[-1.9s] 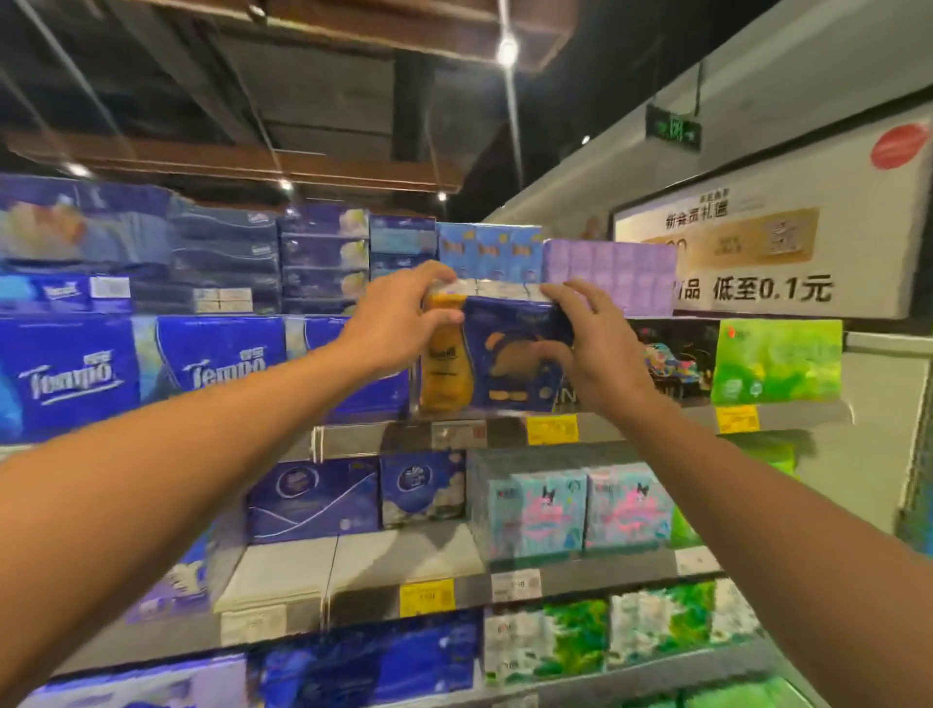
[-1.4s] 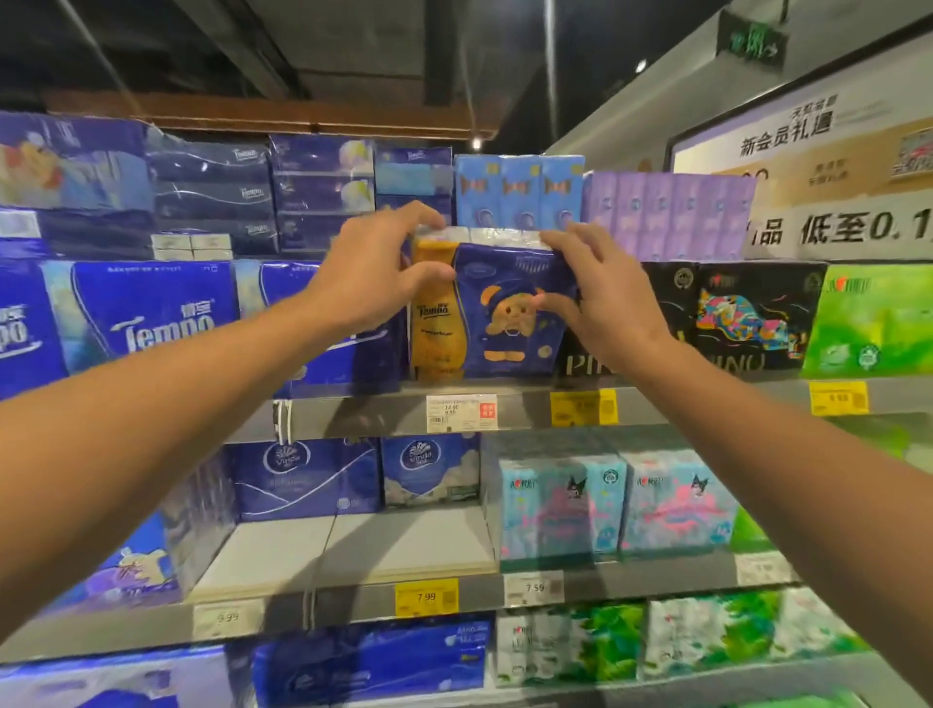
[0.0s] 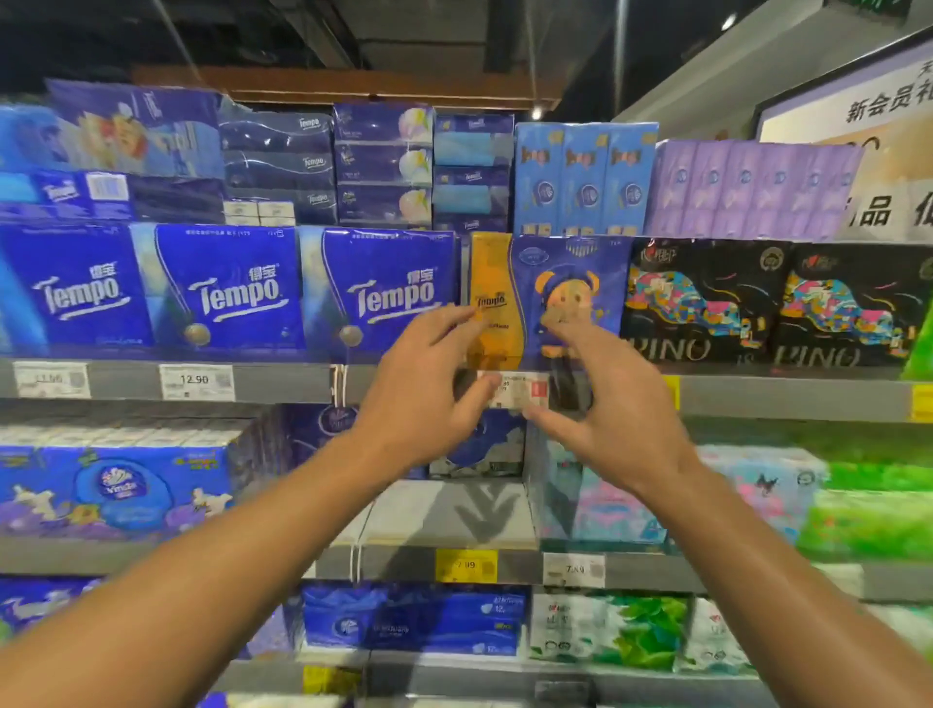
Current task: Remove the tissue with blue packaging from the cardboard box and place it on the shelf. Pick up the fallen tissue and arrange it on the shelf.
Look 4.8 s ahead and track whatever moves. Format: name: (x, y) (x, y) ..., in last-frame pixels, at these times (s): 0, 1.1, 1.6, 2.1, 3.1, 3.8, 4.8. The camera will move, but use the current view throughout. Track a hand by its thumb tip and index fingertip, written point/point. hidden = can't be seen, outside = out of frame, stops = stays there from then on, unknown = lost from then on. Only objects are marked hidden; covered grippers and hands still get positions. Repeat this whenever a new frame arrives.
dark blue Vinda tissue pack: hidden outside outside outside (279, 648) (378, 473) (358, 451)
blue and white floral Vinda tissue pack: hidden outside outside outside outside (491, 561) (493, 540)
left hand: (495, 377)/(482, 320) outside outside outside (194, 684)/(218, 557) (297, 489)/(307, 422) (367, 468)/(417, 422)
right hand: (526, 410)/(550, 332) outside outside outside outside/(477, 606) (486, 552)/(515, 473) (474, 517)/(520, 453)

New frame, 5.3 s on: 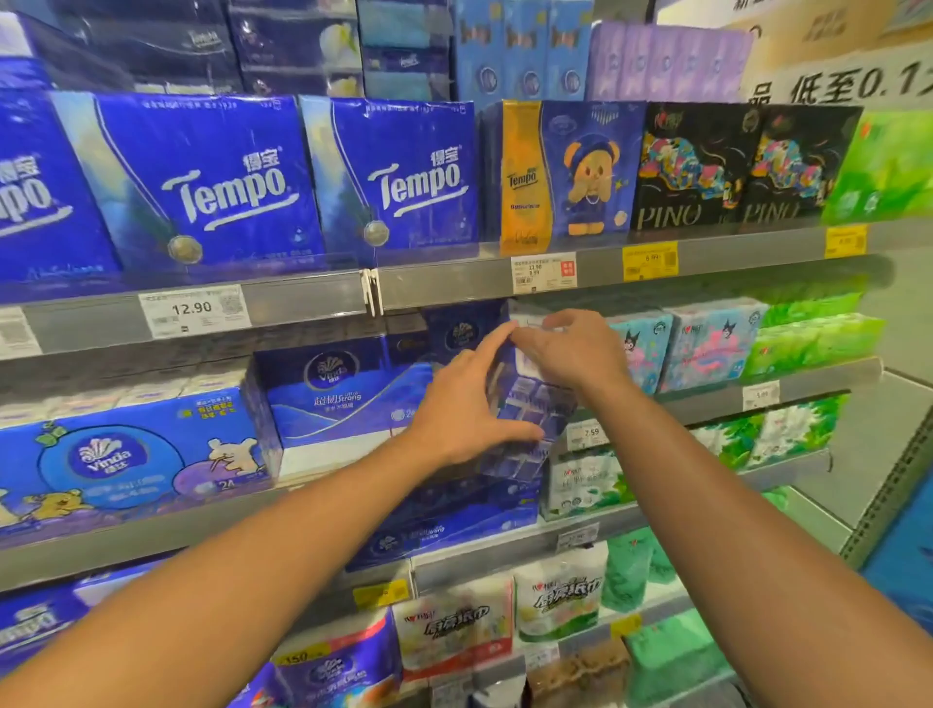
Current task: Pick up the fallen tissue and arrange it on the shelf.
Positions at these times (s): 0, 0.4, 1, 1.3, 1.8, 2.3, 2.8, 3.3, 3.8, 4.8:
blue and white floral Vinda tissue pack: (528, 401) (493, 387) (477, 358) (478, 356) (479, 435) (479, 435) (479, 435) (479, 435) (479, 435) hidden
dark blue Vinda tissue pack: outside outside outside outside outside outside outside outside outside (345, 405)
blue and white floral Vinda tissue pack: outside outside outside outside outside outside outside outside (583, 681) (497, 372)
left hand: (549, 436)/(513, 323) (468, 408)/(486, 334) (449, 381)/(424, 340) (438, 394)/(426, 346) (487, 617)/(490, 583) outside outside outside outside/(384, 653) (304, 456)/(248, 388)
right hand: (512, 323)/(534, 330) (531, 393)/(503, 323) (498, 356)/(496, 340) (499, 339)/(483, 322) (533, 578)/(530, 541) outside outside outside (569, 695)/(607, 649) (505, 372)/(480, 315)

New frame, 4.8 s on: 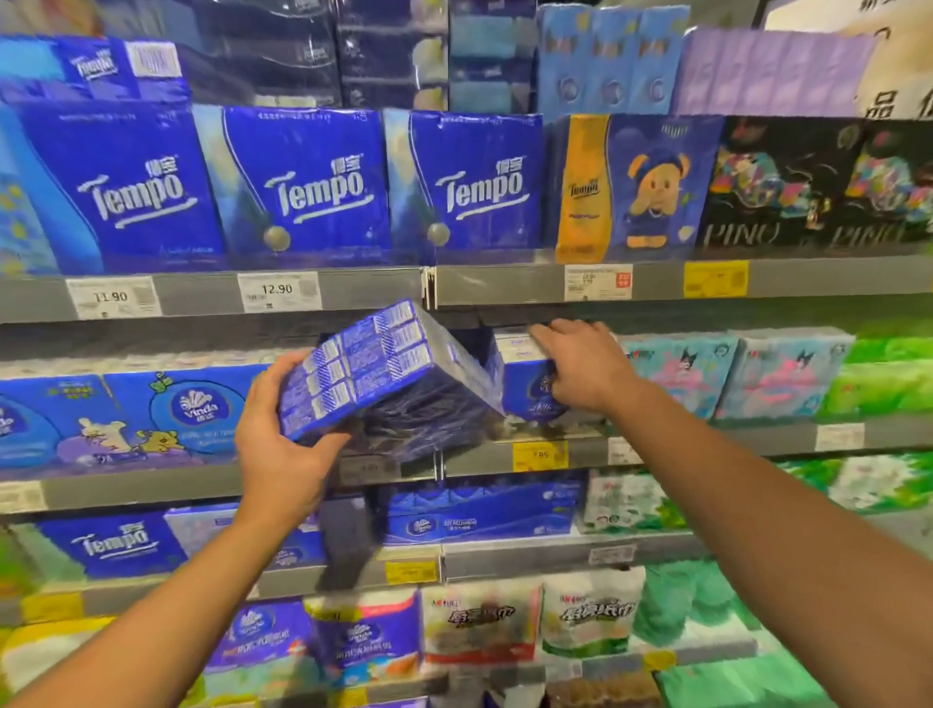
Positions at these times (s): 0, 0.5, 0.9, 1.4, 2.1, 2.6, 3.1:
dark blue Vinda tissue pack: (391, 387) (365, 379) (365, 385) (368, 387) (410, 379) (410, 386) (428, 384)
blue and white floral Vinda tissue pack: (539, 377) (561, 373) stops
left hand: (353, 429)/(313, 363) (357, 428)/(302, 371) (367, 437)/(312, 358) (365, 411)/(340, 345) (378, 401)/(370, 345) (406, 414)/(388, 345) (415, 417)/(387, 342)
right hand: (548, 377)/(530, 321) (440, 382)/(421, 308) (447, 391)/(425, 322) (423, 375)/(428, 323) (470, 396)/(484, 331) (470, 406)/(483, 335) (487, 411)/(522, 342)

